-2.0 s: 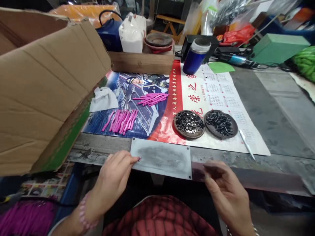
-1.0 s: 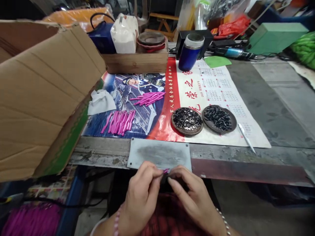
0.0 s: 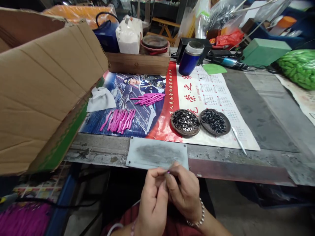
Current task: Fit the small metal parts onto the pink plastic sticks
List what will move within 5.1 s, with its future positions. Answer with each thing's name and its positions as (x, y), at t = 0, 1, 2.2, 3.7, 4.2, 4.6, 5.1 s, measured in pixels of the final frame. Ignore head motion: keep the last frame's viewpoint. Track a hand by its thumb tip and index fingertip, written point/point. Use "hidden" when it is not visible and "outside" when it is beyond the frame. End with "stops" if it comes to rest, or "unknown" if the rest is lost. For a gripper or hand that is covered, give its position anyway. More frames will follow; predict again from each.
pink plastic stick: (167, 172) (165, 174) (167, 178) hidden hidden hidden hidden
bundle of pink plastic sticks: (120, 121) (120, 121) (120, 121) (125, 117) (125, 114) (120, 114) (118, 113)
left hand: (164, 179)/(167, 173) (161, 182)/(167, 181) (163, 183)/(169, 176) (131, 119)/(118, 113) (128, 118)/(122, 112) (121, 116)/(115, 110) (120, 119)/(116, 113)
right hand: (168, 172)/(169, 183) (168, 176)/(165, 180) (175, 169)/(171, 177) unknown

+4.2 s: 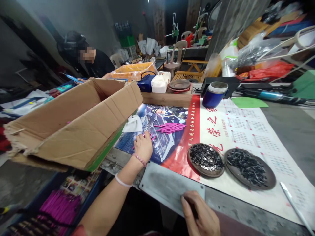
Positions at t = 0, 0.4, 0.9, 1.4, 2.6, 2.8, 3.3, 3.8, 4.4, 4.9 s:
bundle of pink plastic sticks: (149, 138) (145, 136) (144, 136) (140, 134) (92, 203) outside (50, 225) (70, 225) (73, 224) (77, 222)
left hand: (151, 141)/(147, 135) (146, 138)/(142, 133) (144, 140)/(142, 135) (143, 139)/(141, 129) (111, 195)/(105, 189) (23, 217)/(40, 209) (60, 208)/(59, 204) (81, 224)/(80, 219) (80, 228)/(81, 221) (80, 228)/(81, 222)
right hand: (184, 200)/(181, 202) (182, 200)/(180, 202) (171, 195)/(172, 199) (157, 174)/(157, 171) (129, 177)/(127, 168) (109, 188)/(111, 184) (70, 221)/(82, 220) (71, 212)/(77, 209) (75, 216)/(80, 216) (94, 203)/(97, 200)

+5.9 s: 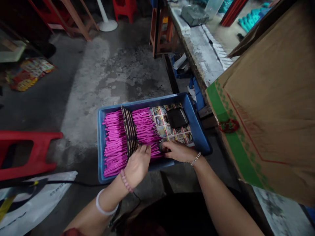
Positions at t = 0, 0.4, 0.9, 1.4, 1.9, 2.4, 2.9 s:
left hand: (142, 156)/(150, 147) (142, 155)/(151, 148) (143, 155)/(150, 149) (144, 154)/(151, 149) (144, 155)/(150, 149) (144, 153)/(149, 147) (148, 163)/(155, 155)
right hand: (166, 155)/(163, 154) (170, 142)/(167, 141) (164, 135)/(162, 135) (160, 146)/(162, 145) (160, 135)/(156, 134) (161, 147)/(158, 148) (164, 140)/(161, 138)

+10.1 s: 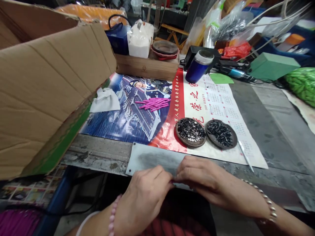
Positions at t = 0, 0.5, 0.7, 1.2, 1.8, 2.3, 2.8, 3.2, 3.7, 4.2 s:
pink plastic stick: (172, 182) (173, 185) (173, 189) (179, 194) (182, 180) (165, 161) (164, 169) (167, 175) (171, 183) (165, 178)
small metal part: (176, 183) (176, 187) (175, 189) (182, 194) hidden hidden hidden hidden hidden hidden
left hand: (170, 181)/(175, 186) (170, 185)/(174, 185) (170, 188)/(173, 192) (176, 194)/(179, 195) (177, 180)/(181, 179) (159, 160)/(164, 159) (158, 169)/(163, 169) (174, 187)/(178, 179) (164, 186)/(174, 185) (164, 177)/(168, 176)
right hand: (184, 180)/(175, 188) (179, 188)/(176, 188) (180, 191)/(171, 190) (184, 193)/(178, 195) (185, 175)/(195, 189) (167, 154)/(172, 166) (168, 163)/(176, 174) (177, 171)/(185, 184) (205, 152)/(201, 151) (196, 145)/(196, 146)

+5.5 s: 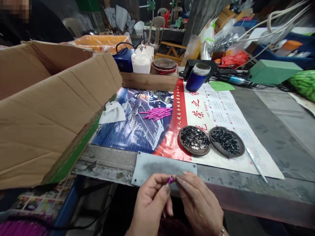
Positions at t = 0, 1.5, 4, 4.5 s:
pink plastic stick: (169, 181) (159, 190) (154, 183) (154, 179)
small metal part: (174, 178) hidden (156, 185) (155, 182)
left hand: (172, 182)/(174, 181) (152, 200)/(158, 207) (150, 186)/(157, 187) (150, 182)/(157, 183)
right hand: (184, 184)/(174, 180) (160, 190)/(154, 201) unknown

